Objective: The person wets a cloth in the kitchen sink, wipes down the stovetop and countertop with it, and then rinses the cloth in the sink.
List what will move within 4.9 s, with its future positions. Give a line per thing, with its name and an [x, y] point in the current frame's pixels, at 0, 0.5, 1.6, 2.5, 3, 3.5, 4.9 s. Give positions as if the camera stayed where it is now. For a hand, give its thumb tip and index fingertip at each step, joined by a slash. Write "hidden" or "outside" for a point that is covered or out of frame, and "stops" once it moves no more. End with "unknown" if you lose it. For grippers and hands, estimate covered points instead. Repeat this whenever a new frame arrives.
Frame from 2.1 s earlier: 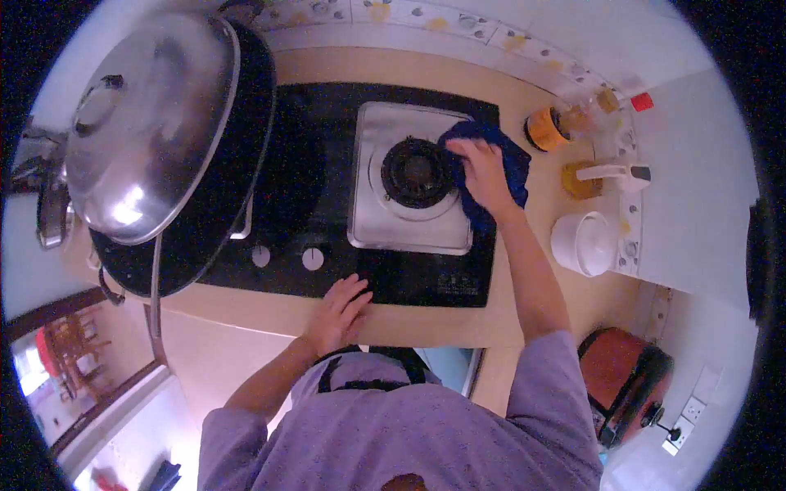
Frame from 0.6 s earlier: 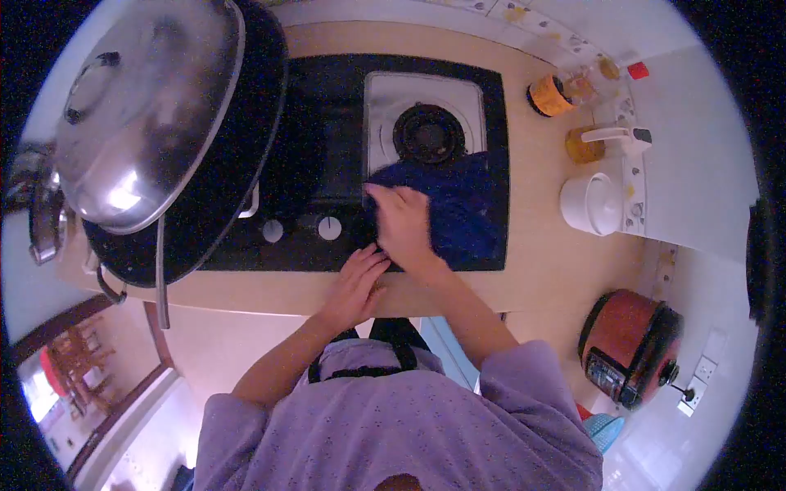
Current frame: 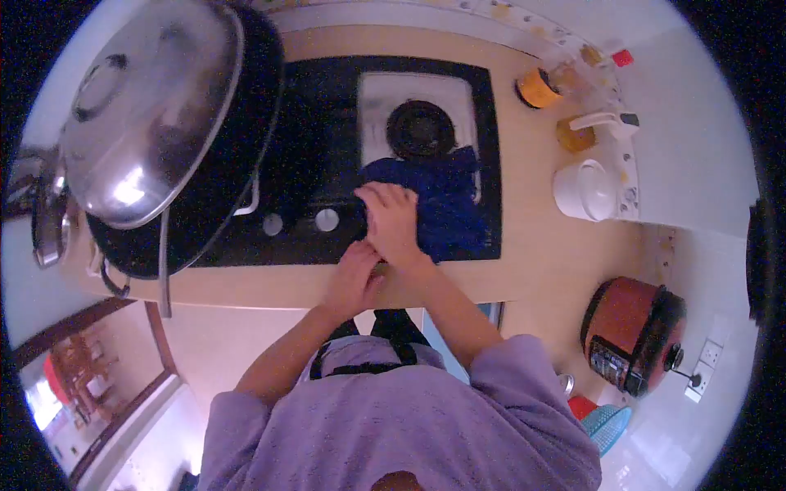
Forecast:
dark blue cloth: [432, 205] [509, 179] [552, 280] [426, 252] [353, 157] [364, 136] [344, 110]
left hand: [380, 277]/[383, 252] [379, 277]/[385, 253] [386, 284]/[400, 259] [394, 215]/[398, 196] [355, 155]/[344, 117] [376, 143]/[383, 118] [374, 95]/[384, 71]
right hand: [383, 207]/[372, 192] [481, 170]/[476, 147] [564, 276]/[575, 263] [483, 279]/[477, 244] [403, 228]/[391, 214] [459, 228]/[445, 219] [496, 230]/[486, 222]

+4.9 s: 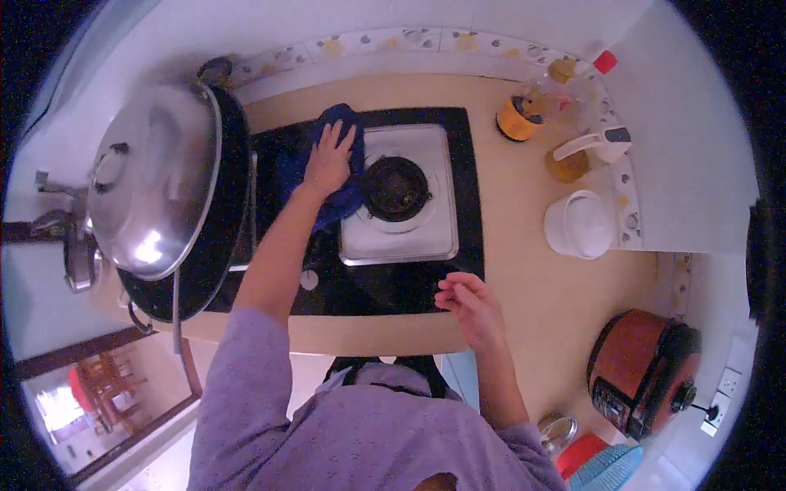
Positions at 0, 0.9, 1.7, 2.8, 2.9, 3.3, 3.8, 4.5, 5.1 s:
dark blue cloth: [322, 172] [317, 209] [509, 292] [458, 153] [454, 153] [461, 177] [468, 175] [460, 249] [426, 257]
left hand: [349, 153]/[355, 128] [326, 206]/[317, 181] [486, 351]/[493, 272] [356, 328]/[362, 309] [357, 329]/[363, 309] [358, 334]/[364, 310] [357, 330]/[363, 309] stops
right hand: [459, 285]/[450, 276] [463, 262]/[450, 251] [534, 270]/[543, 250] [396, 140]/[394, 127] [401, 151]/[394, 141] [423, 155]/[406, 150] [442, 176]/[429, 161] [411, 258]/[400, 242] [367, 266]/[354, 253]

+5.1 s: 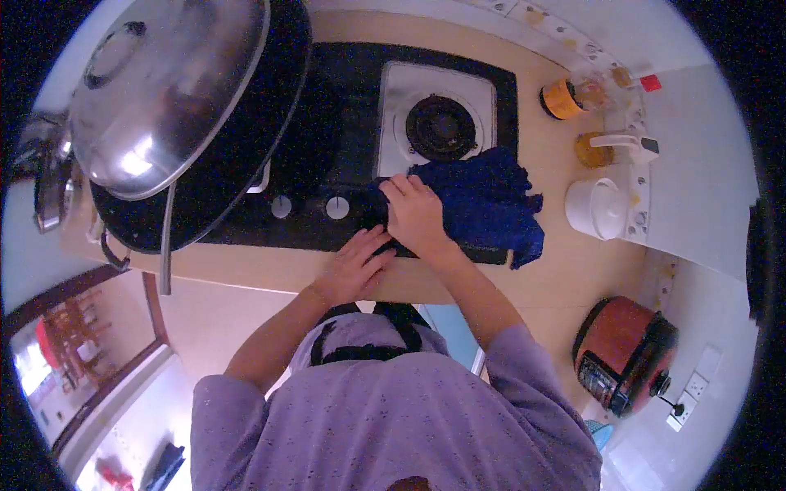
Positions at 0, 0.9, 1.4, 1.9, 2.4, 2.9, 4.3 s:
dark blue cloth: [473, 206] [502, 199] [490, 205] [481, 202] [492, 188] [514, 176] [540, 212]
left hand: [381, 271]/[391, 253] [380, 270]/[389, 253] [370, 275]/[389, 252] [369, 274]/[387, 254] [369, 279]/[387, 257] [368, 283]/[380, 268] [428, 296]/[440, 282]
right hand: [406, 206]/[396, 189] [511, 151]/[512, 147] [481, 180]/[488, 176] [487, 170]/[491, 165] [484, 168]/[487, 157] [480, 157]/[481, 145] [516, 180]/[516, 174]

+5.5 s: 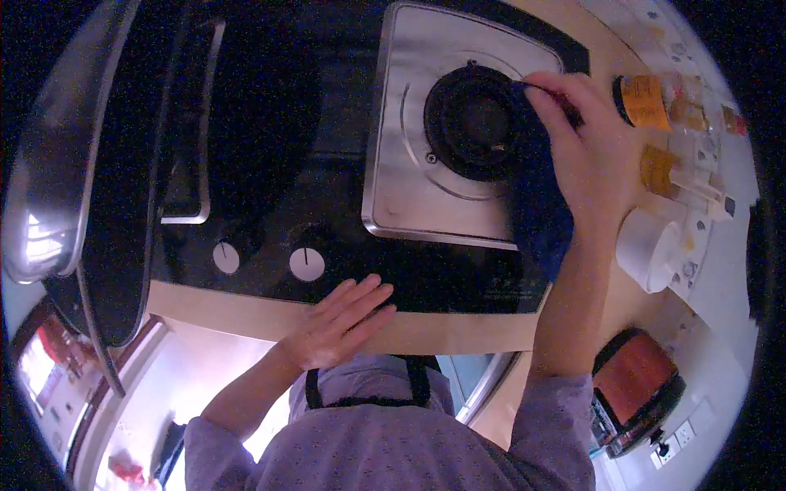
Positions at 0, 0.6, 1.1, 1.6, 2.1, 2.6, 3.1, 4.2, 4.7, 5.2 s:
dark blue cloth: [538, 184] [563, 192] [570, 196] [571, 202] [576, 211] [573, 213] [582, 215] [576, 200] [582, 207] [590, 216]
left hand: [376, 328]/[400, 308] [378, 342]/[402, 319] [390, 344]/[412, 321] [392, 348]/[418, 324] [391, 348]/[419, 323] [389, 348]/[416, 323] [390, 350]/[417, 324] [377, 344]/[406, 321] [379, 346]/[409, 319] unknown
right hand: [551, 102]/[553, 88] [522, 82]/[520, 69] [555, 78]/[555, 65] [557, 107]/[560, 88] [553, 92]/[548, 74] [542, 89]/[532, 71] [550, 91]/[540, 75] [569, 89]/[567, 74] [548, 92]/[547, 78] [561, 117]/[560, 104]

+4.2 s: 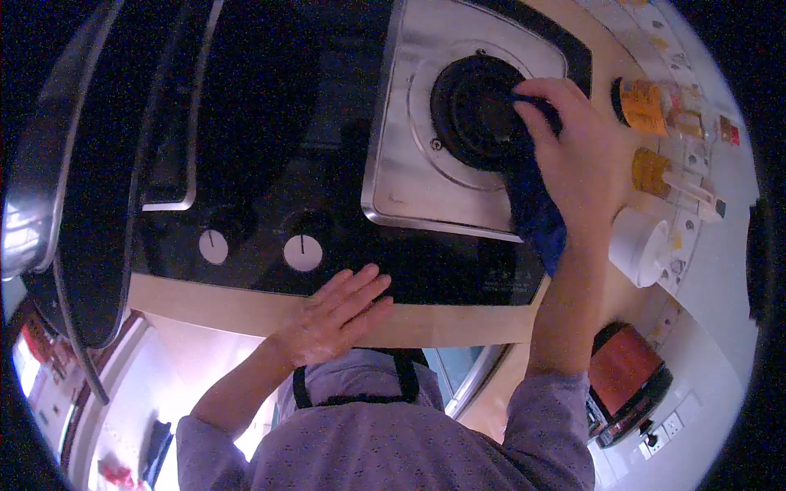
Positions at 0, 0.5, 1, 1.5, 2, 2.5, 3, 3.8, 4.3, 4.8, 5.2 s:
dark blue cloth: [533, 196] [539, 203] [547, 211] [542, 190] [527, 192] [586, 254] [546, 250] [461, 270] [519, 236] [482, 248] [489, 223]
right hand: [529, 105]/[529, 93] [513, 108]/[513, 97] [523, 129]/[523, 118] [522, 106]/[521, 92] [493, 90]/[493, 80] [643, 267]/[654, 251] [543, 276]/[578, 240] [478, 301]/[476, 244] [539, 266]/[553, 211] [493, 197]/[512, 180] [572, 129]/[562, 110]

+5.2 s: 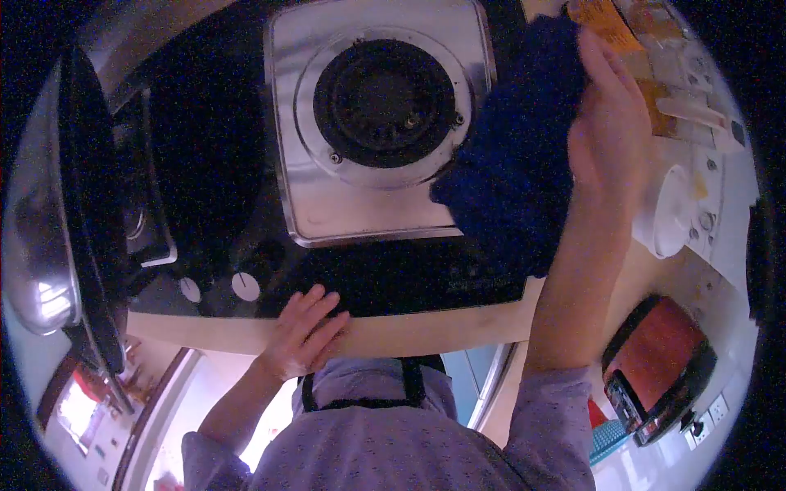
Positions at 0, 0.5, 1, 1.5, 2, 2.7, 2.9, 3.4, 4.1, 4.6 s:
dark blue cloth: [516, 160] [465, 107] [488, 127] [434, 26] [394, 16] [378, 247] [330, 236] [318, 223] [277, 39] [515, 70]
left hand: [338, 334]/[344, 316] [328, 304]/[336, 283] [326, 317]/[337, 293] [329, 314]/[335, 291] [323, 310]/[330, 288] [322, 362]/[327, 340] [289, 375]/[288, 355] [253, 370]/[246, 354] [272, 356]/[269, 341] [308, 376]/[310, 360]
right hand: [589, 39]/[574, 25] [467, 15]/[452, 6] [476, 178]/[499, 114] [448, 47]/[439, 10] [421, 42]/[382, 24] [346, 269]/[342, 225] [306, 251]/[277, 207] [295, 227]/[264, 187] [248, 45]/[237, 25] [504, 93]/[509, 58]

